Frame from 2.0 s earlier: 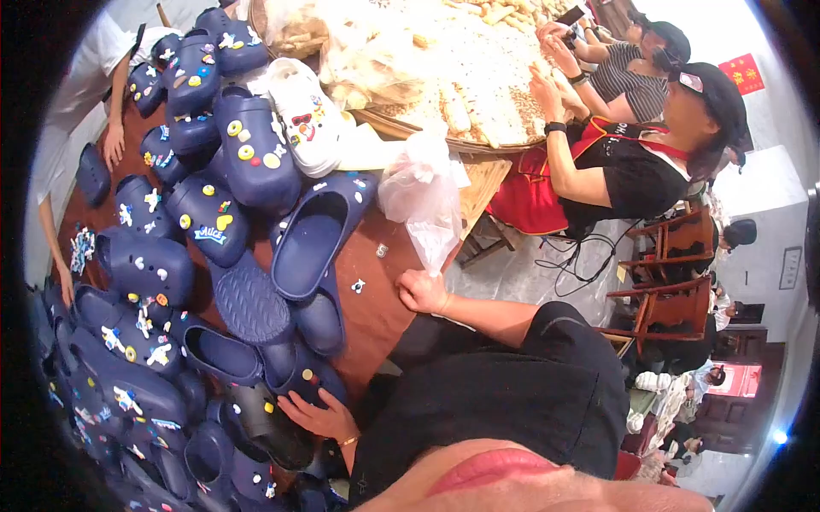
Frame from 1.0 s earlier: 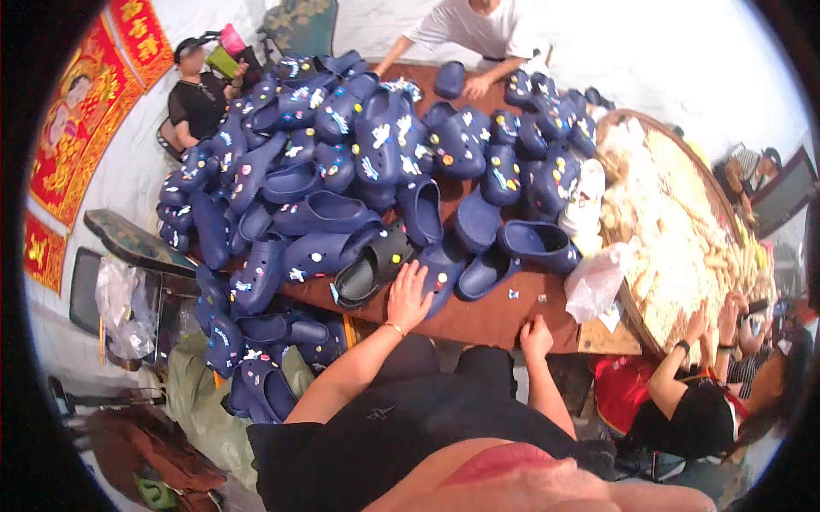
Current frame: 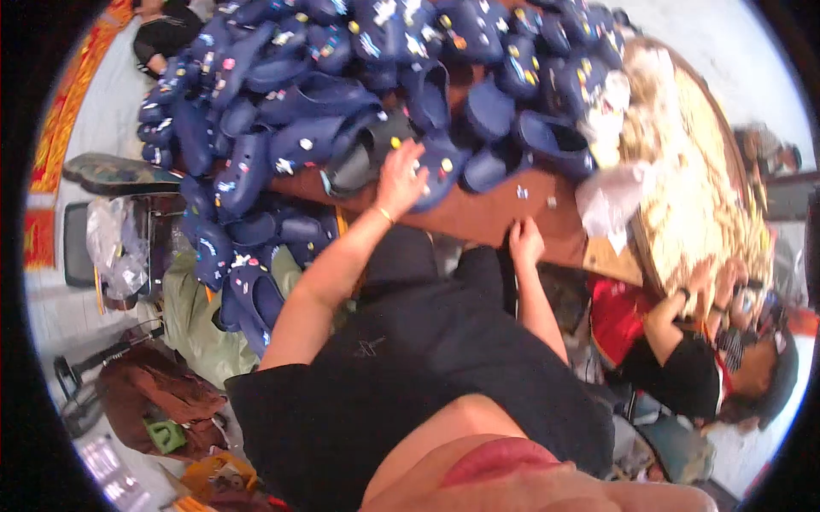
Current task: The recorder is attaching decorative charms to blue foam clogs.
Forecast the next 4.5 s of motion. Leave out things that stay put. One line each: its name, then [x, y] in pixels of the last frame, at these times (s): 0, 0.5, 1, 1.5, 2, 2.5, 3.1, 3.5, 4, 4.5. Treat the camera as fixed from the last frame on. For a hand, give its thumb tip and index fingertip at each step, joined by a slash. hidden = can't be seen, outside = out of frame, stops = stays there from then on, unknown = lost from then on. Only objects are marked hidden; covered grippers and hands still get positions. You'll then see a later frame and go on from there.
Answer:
navy foam clog with white and round charms: [436, 169] [437, 172] [422, 195] [287, 53] [279, 66] stops
left hand: [424, 174]/[421, 150] [443, 173]/[443, 144] [440, 187]/[432, 171] [290, 42]/[283, 36] outside [504, 11]/[507, 20] [527, 21]/[526, 13] [443, 158]/[440, 149] [440, 175]/[434, 154] [478, 142]/[494, 111]
right hand: [518, 222]/[523, 226] [517, 214]/[521, 216] [489, 182]/[499, 195] [472, 153]/[469, 166] [553, 35]/[536, 34] [524, 25]/[504, 23] [533, 21]/[519, 12] [456, 154]/[442, 151] [482, 164]/[487, 158] [501, 178]/[530, 177]

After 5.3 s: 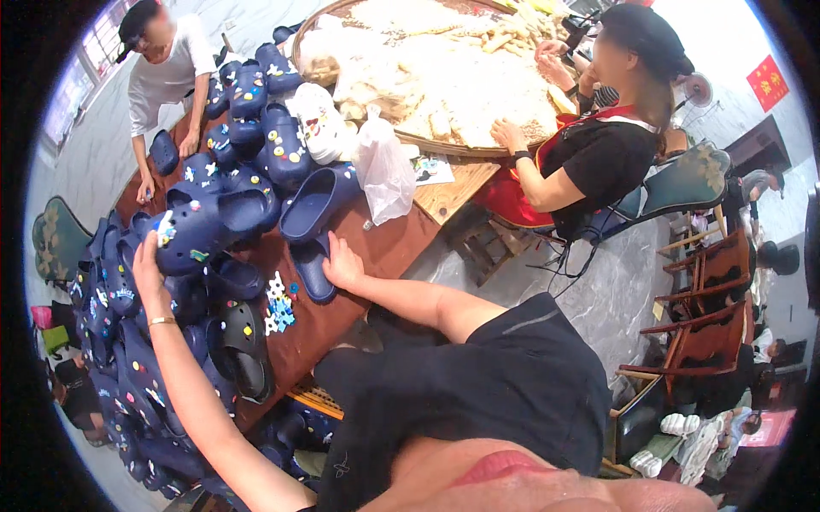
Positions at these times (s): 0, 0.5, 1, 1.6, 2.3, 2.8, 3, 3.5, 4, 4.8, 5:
navy foam clog with colorful charms: [211, 228] [181, 189] [185, 212] [185, 212] [185, 212] [185, 212] [185, 212] hidden hidden hidden hidden
navy foam clog: [319, 202] [319, 202] [319, 202] [319, 202] [298, 200] [129, 339] [137, 355] [126, 341] stops
navy foam clog with vent holes: [313, 265] [318, 257] [314, 257] [313, 260] [317, 260] [310, 244] [308, 243] [320, 252] [353, 235] [377, 238] [373, 245]
white cartoon figure charm: hidden hidden hidden hidden hidden [297, 200] [297, 199] [294, 214] [323, 195] [351, 198] [349, 204]
left hand: [151, 235]/[154, 233] [192, 228]/[192, 232] [81, 202]/[72, 201] [249, 227]/[233, 199] [291, 224]/[286, 222] [122, 330]/[114, 330] [126, 360]/[118, 360] [143, 365]/[129, 360] [278, 317]/[260, 306] [266, 272]/[259, 270] [274, 274]/[259, 265]
right hand: [328, 262]/[335, 232] [330, 251]/[335, 224] [329, 256]/[333, 228] [327, 253]/[332, 226] [328, 253]/[332, 226] [329, 252]/[334, 224] [326, 252]/[331, 225] [342, 251]/[338, 229] [380, 240]/[374, 217] [406, 250]/[399, 226] [401, 254]/[394, 230]

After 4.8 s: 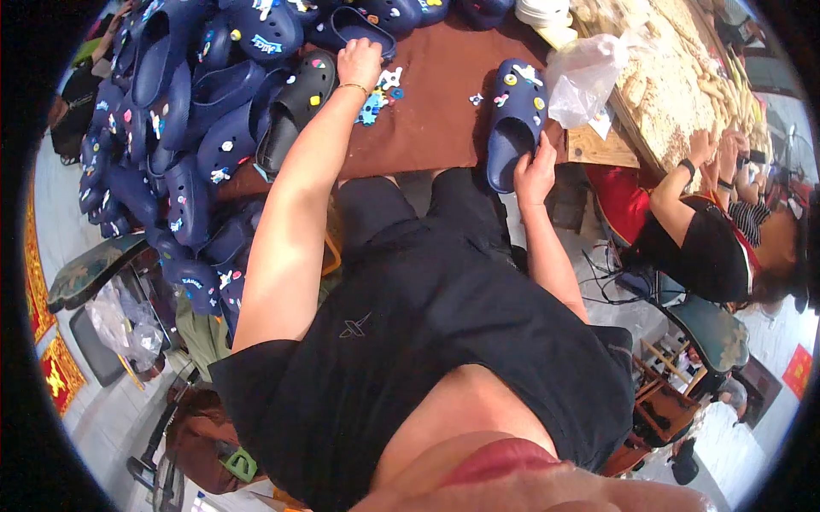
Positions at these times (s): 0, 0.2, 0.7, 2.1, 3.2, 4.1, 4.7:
navy foam clog with vent holes: [516, 123] [507, 125] [495, 111] [323, 167] [337, 160] [331, 174] [307, 188]
small blue and white charm: [477, 100] [477, 100] [477, 100] [411, 96] hidden hidden hidden
small square white charm: [514, 100] [514, 100] [514, 100] [514, 100] [514, 100] [457, 42] hidden
white cartoon figure charm: [527, 73] [521, 75] [502, 56] [308, 99] [329, 96] [321, 106] [277, 120]
left hand: [381, 60]/[376, 53] [391, 68]/[383, 49] [377, 122]/[364, 104] [313, 184]/[307, 167] [325, 181]/[318, 158] [319, 195]/[312, 173] [297, 205]/[288, 187]
right hand: [529, 156]/[545, 134] [522, 155]/[537, 132] [516, 143]/[527, 117] [413, 94]/[420, 87] [501, 170]/[521, 147] [476, 40]/[471, 45] [395, 128]/[398, 115]

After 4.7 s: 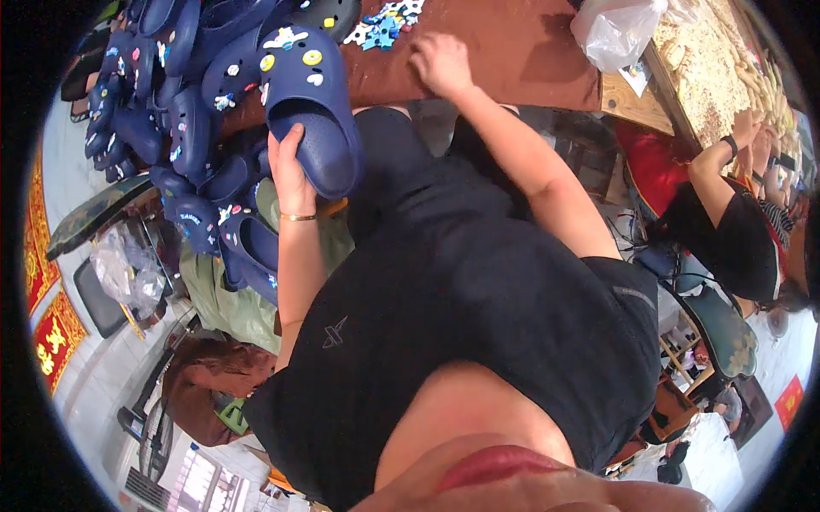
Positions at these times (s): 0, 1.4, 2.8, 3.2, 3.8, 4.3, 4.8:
navy foam clog with vent holes: [311, 109] [496, 46] [499, 36] [494, 57] [477, 50] [489, 54] [481, 59]
white cartoon figure charm: [284, 38] [509, 1] [501, 0] outside outside hidden hidden
left hand: [298, 125]/[291, 109] [478, 33]/[475, 15] [476, 30]/[474, 20] [472, 32]/[470, 21] [462, 43]/[460, 25] stops
right hand: [414, 58]/[418, 45] [292, 276]/[277, 280] [378, 168]/[368, 162] [305, 270]/[272, 242] [501, 9]/outside [505, 11]/[514, 1] [482, 15]/outside

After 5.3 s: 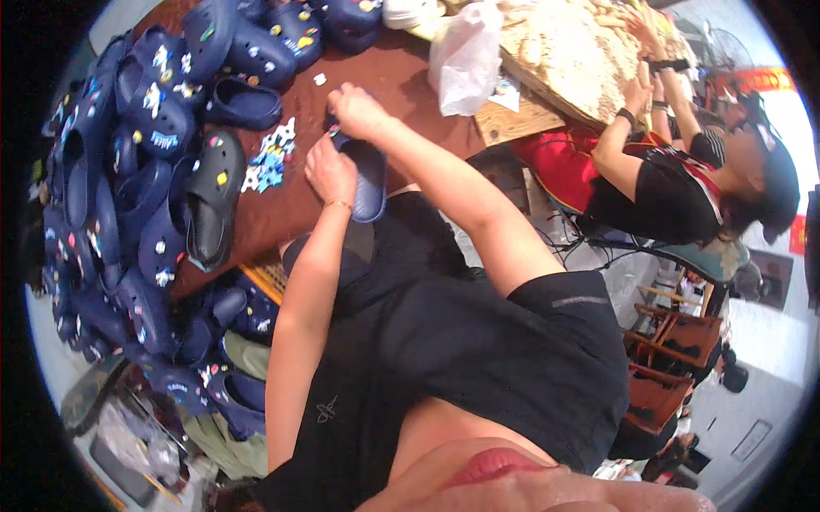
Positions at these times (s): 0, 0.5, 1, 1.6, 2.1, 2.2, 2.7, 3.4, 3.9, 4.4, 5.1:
navy foam clog with vent holes: [359, 166] [360, 154] [360, 154] [361, 154] [355, 159] [360, 162] [354, 165] [356, 155] [356, 152] [356, 152] [337, 171]
left hand: [336, 155]/[328, 137] [339, 159]/[331, 145] [340, 158]/[332, 146] [341, 155]/[336, 150] [334, 158]/[327, 148] [337, 158]/[325, 140] [336, 154]/[325, 139] [344, 152]/[333, 136] [344, 152]/[332, 134] [343, 149]/[332, 135] [387, 187]/[384, 147]
right hand: [333, 129]/[336, 105] [331, 141]/[325, 132] [326, 134]/[325, 125] [330, 134]/[329, 125] [325, 135]/[315, 134] [326, 122]/[317, 124] [294, 84]/[298, 91] [366, 116]/[375, 111] [378, 123]/[385, 127] [395, 104]/[387, 103] [358, 99]/[359, 80]

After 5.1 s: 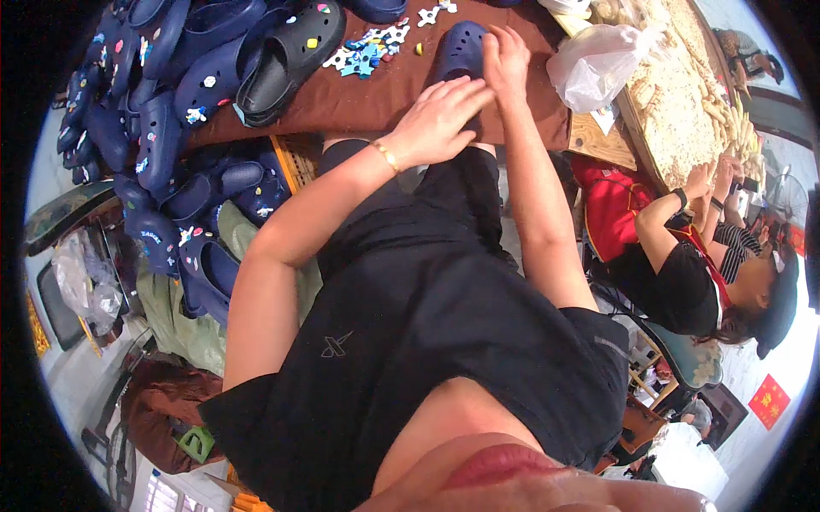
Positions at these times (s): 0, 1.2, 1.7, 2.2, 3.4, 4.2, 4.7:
round yellow charm: [419, 49] [419, 49] [419, 49] [416, 48] [493, 56] [474, 51] [477, 49]
left hand: [473, 132]/[492, 94] outside outside [404, 47]/[402, 44] [468, 119]/[476, 110] [462, 120]/[461, 113] [460, 113]/[458, 107]
right hand: [482, 42]/[489, 27] [340, 171]/[321, 119] [350, 257]/[310, 241] [490, 94]/[489, 83] [496, 58]/[491, 58] [477, 58]/[485, 53] [462, 28]/[473, 27]

